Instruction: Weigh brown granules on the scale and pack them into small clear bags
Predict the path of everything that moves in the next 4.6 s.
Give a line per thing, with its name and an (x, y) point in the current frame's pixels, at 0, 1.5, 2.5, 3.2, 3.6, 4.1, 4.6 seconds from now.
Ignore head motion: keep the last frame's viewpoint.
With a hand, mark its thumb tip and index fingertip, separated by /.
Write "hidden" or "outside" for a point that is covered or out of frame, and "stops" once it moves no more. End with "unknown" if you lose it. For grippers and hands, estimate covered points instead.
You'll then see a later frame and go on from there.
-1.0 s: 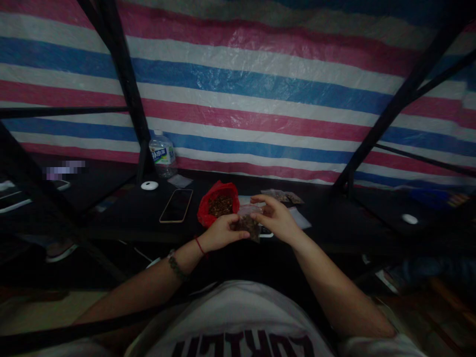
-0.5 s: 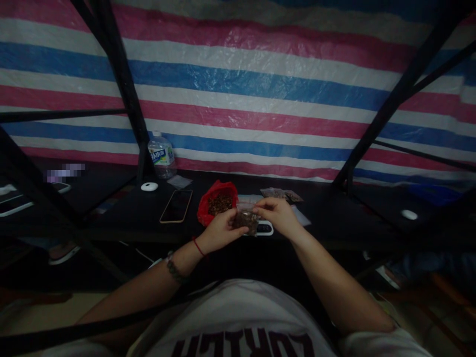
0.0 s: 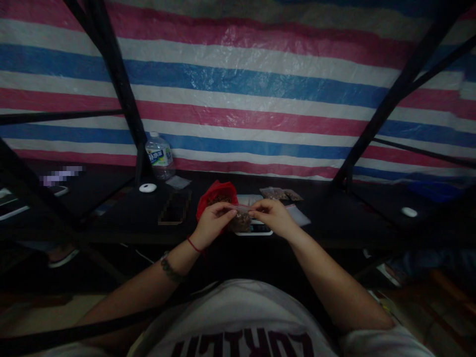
small clear bag of brown granules: (242, 220) (242, 222) (241, 225) (248, 209) (283, 177) (279, 184) (279, 184)
left hand: (237, 211)/(236, 210) (237, 215)/(236, 215) (238, 217)/(238, 218) (230, 206)/(231, 204) (216, 201)/(218, 199) (219, 203)/(215, 203) (230, 225)/(213, 217)
right hand: (248, 214)/(248, 214) (247, 214)/(247, 216) (245, 216)/(246, 219) (246, 218)/(246, 205) (288, 175)/(288, 177) (255, 203)/(252, 192) (227, 198)/(227, 195)

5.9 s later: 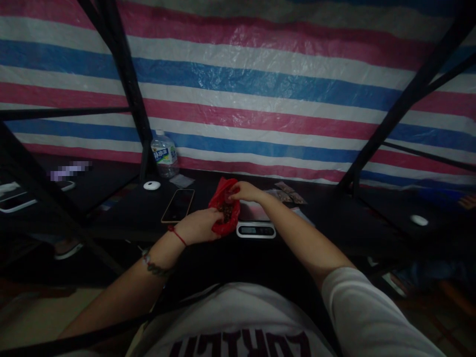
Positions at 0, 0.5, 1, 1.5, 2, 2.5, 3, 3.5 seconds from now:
left hand: (221, 231)/(220, 228) (221, 225)/(218, 225) (223, 217)/(218, 214) (222, 216)/(217, 210) (223, 218)/(219, 209) (217, 206)/(219, 205) (216, 204)/(224, 198) (217, 201)/(223, 197)
right hand: (230, 199)/(229, 197) (228, 191)/(228, 187) (227, 198)/(223, 196) (224, 206)/(221, 208) (225, 211)/(221, 212) (224, 213)/(218, 208) (222, 211)/(217, 205) (218, 214)/(214, 207)

